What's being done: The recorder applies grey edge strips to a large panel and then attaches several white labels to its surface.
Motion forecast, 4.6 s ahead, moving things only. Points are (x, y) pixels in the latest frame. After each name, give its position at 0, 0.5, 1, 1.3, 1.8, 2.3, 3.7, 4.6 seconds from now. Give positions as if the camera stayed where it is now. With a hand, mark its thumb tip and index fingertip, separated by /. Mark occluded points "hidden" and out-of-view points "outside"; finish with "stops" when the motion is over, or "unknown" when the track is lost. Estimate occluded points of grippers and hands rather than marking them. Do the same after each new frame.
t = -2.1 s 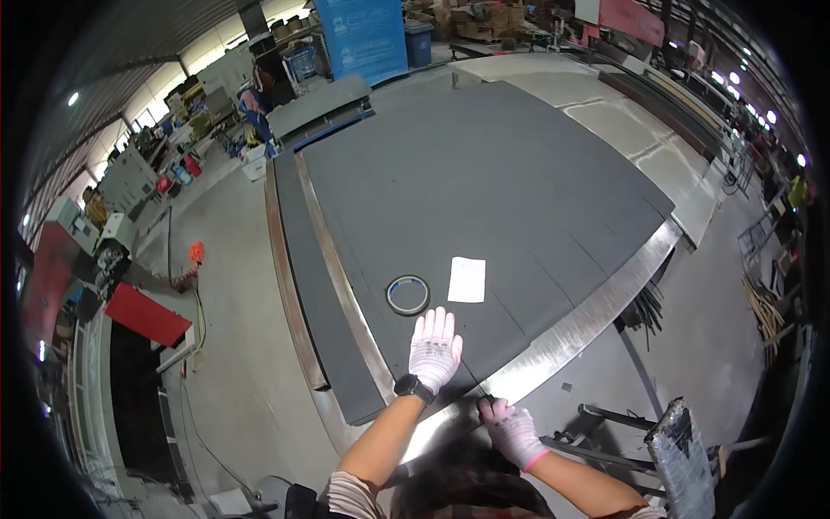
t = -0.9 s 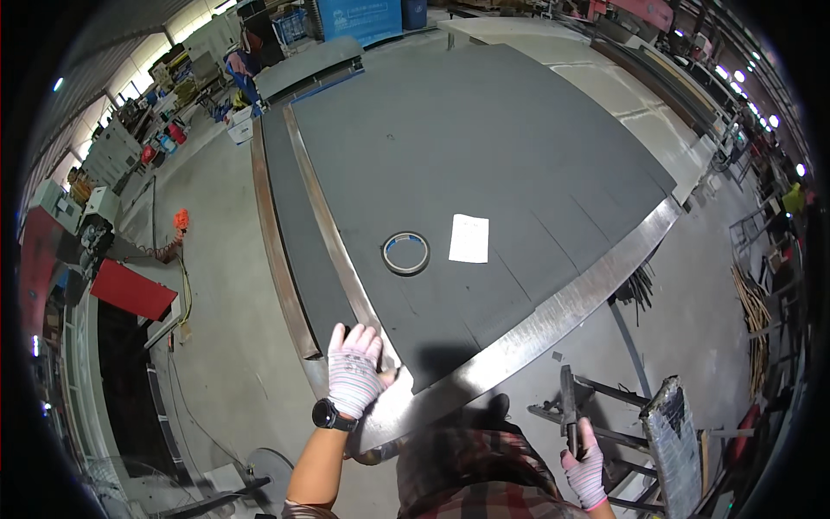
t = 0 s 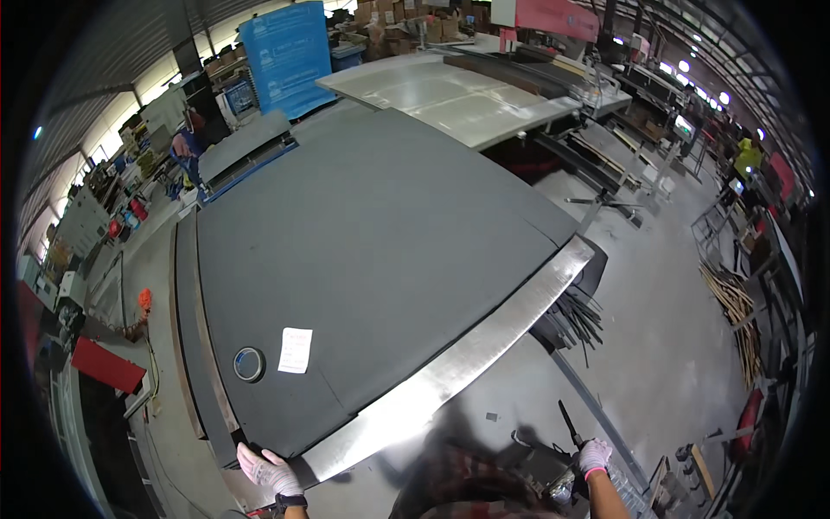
long knife: (572, 428) (577, 433) (581, 409) (591, 315) (610, 250) (525, 212) (444, 155) hidden
left hand: (260, 451)/(240, 445) (384, 406)/(369, 362) (404, 408)/(364, 360) (515, 321)/(501, 283) (579, 243)/(570, 229) (558, 247)/(549, 227) (556, 249)/(539, 230) (497, 185)/(486, 173)
right hand: (578, 457)/(583, 449) (580, 463)/(588, 454) (576, 436)/(586, 429) (587, 339)/(589, 343) (610, 277)/(610, 274) (539, 223)/(534, 217) (458, 164)/(455, 164) (537, 230)/(550, 237)

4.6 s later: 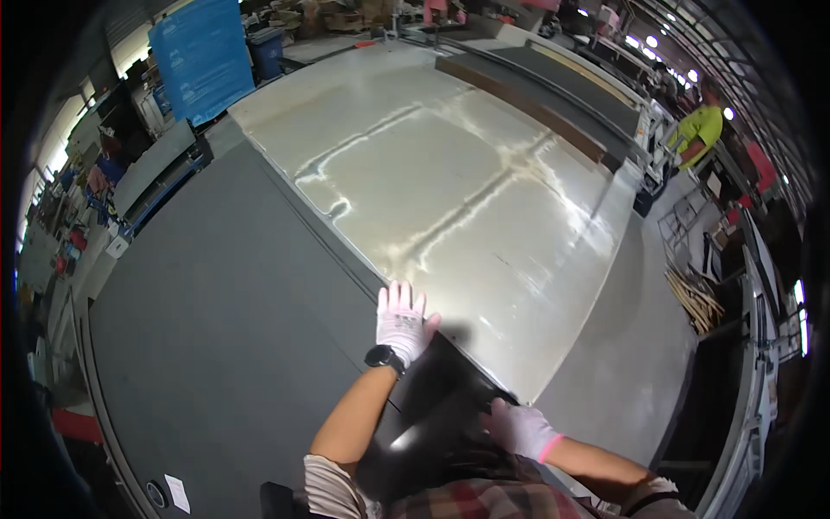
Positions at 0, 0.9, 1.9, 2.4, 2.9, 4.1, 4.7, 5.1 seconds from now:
long knife: hidden (456, 390) (370, 379) (370, 379) (370, 379) (370, 379) (362, 361) (435, 323)
grey foam offcut strips: (348, 266) (348, 266) (369, 271) (620, 478) (605, 362) (602, 347) hidden hidden
right hand: (482, 417)/(502, 413) (470, 411)/(476, 410) (450, 367)/(448, 357) (704, 466)/(686, 478) (602, 372)/(595, 379) (565, 353)/(565, 351) (404, 375)/(403, 368) (439, 373)/(448, 369)

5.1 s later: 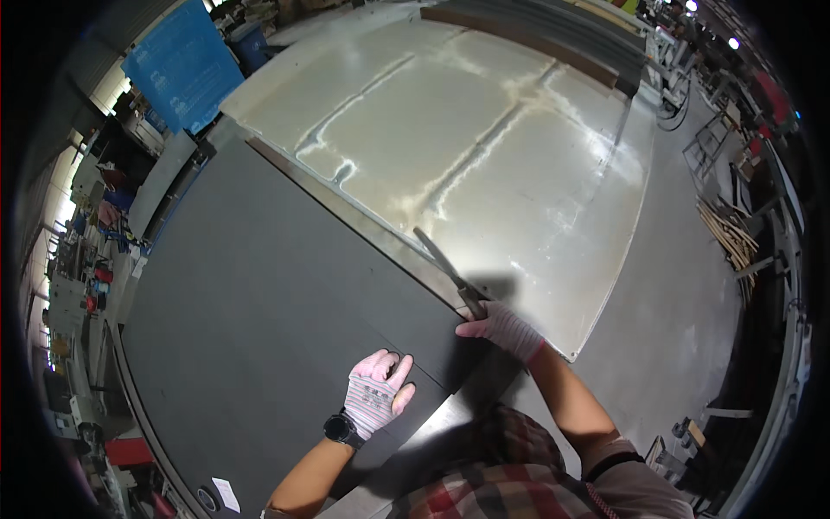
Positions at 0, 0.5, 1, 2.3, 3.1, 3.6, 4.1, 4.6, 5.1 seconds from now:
long knife: (451, 275) (455, 281) (450, 281) (446, 285) (458, 275) (445, 380) (243, 481) outside outside
left hand: (410, 386)/(409, 361) (410, 389)/(411, 365) (419, 386)/(421, 354) (432, 366)/(437, 335) (447, 346)/(446, 324) (412, 506)/(407, 487) outside outside (235, 517)/(238, 510)
right hand: (461, 328)/(472, 323) (460, 336)/(478, 332) (459, 338)/(474, 332) (457, 339)/(469, 335) (464, 331)/(476, 326) (449, 427)/(454, 417) (278, 516)/(264, 490) outside outside

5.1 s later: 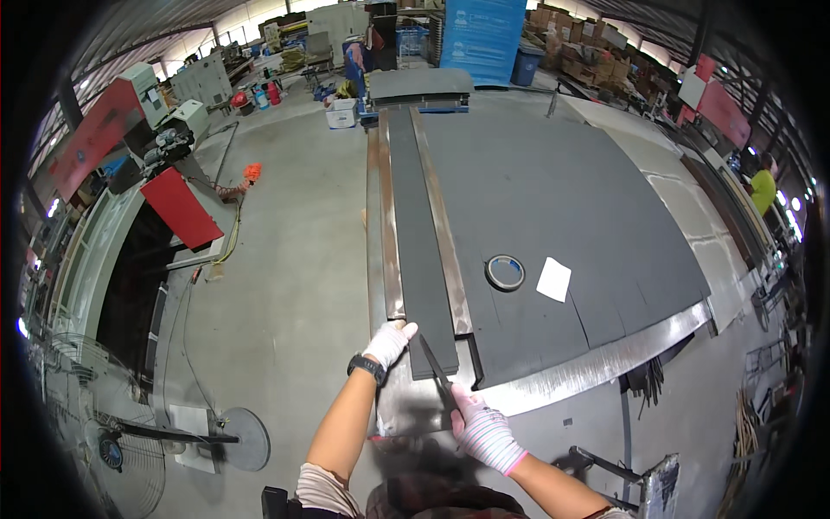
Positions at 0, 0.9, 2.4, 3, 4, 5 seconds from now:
long knife: (437, 370) (420, 344) (506, 393) (522, 336) stops
bundle of long grey foam strips: (415, 240) (415, 240) (415, 240) (426, 280) (430, 428) (620, 461)
left hand: (414, 327)/(411, 326) (463, 291)/(451, 259) (459, 308)/(441, 274) (431, 401)/(431, 397) (451, 491)/(428, 472) (657, 401)/(645, 402)
right hand: (455, 415)/(457, 387) (424, 362)/(428, 362) (489, 425)/(511, 427) (458, 401)/(461, 401) outside outside

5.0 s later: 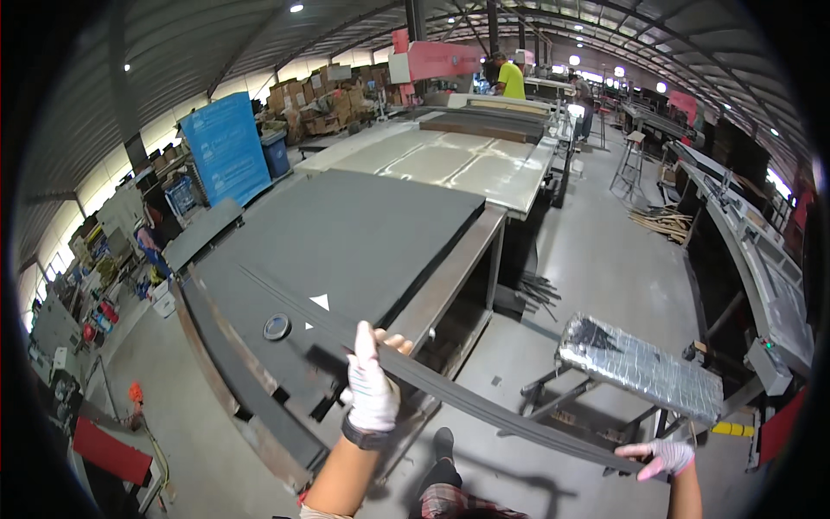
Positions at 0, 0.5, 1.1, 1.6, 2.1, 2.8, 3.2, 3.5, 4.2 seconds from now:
bundle of long grey foam strips: (434, 385) (461, 227) (528, 197) (541, 212) (529, 195) (460, 195) (436, 182) (430, 182) (429, 179)
left hand: (358, 330)/(379, 335) (388, 190)/(398, 205) (493, 186)/(477, 209) (508, 213)/(495, 239) (514, 206)/(507, 205) (448, 192)/(437, 202) (460, 201)/(446, 210) (463, 198)/(450, 206) (477, 201)/(460, 210)
right hand: (635, 484)/(621, 455) (597, 292)/(584, 283) (629, 249)/(620, 255) (643, 261)/(637, 269) (615, 244)/(609, 253) (524, 229)/(520, 237) (512, 219)/(507, 226) (473, 205)/(473, 216) (487, 218)/(485, 227)

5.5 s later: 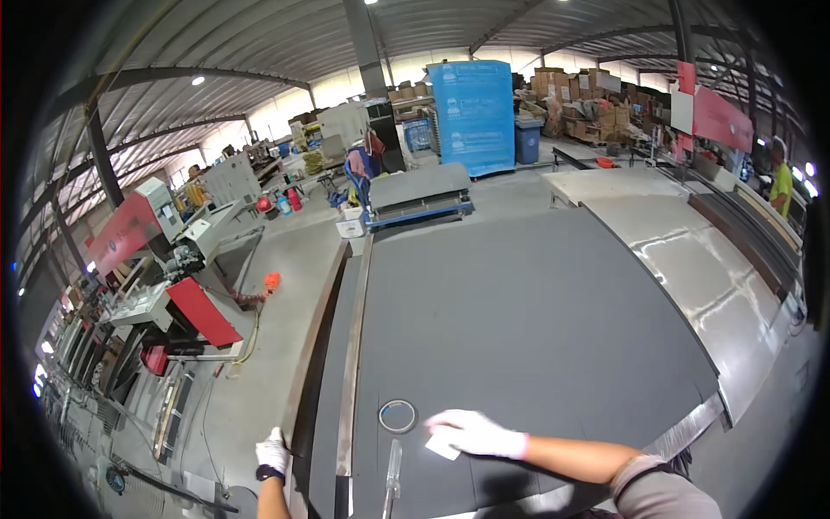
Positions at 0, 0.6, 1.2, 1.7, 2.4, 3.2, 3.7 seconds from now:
long brown metal bar: (313, 357) (306, 377) (683, 275) (696, 312) (662, 298) (674, 319) (674, 319)
bundle of long grey foam strips: (333, 363) (333, 363) (333, 363) (333, 363) (321, 375) (307, 388) (253, 475)
left hand: (275, 449)/(271, 437) outside (345, 408)/(311, 392) (316, 448)/(291, 438) (308, 442)/(278, 439) (322, 428)/(300, 425) outside
right hand: (435, 434)/(432, 428) (313, 361)/(303, 365) (696, 320)/(708, 299) (703, 340)/(712, 329) (668, 327)/(683, 333) (490, 489)/(494, 466) outside

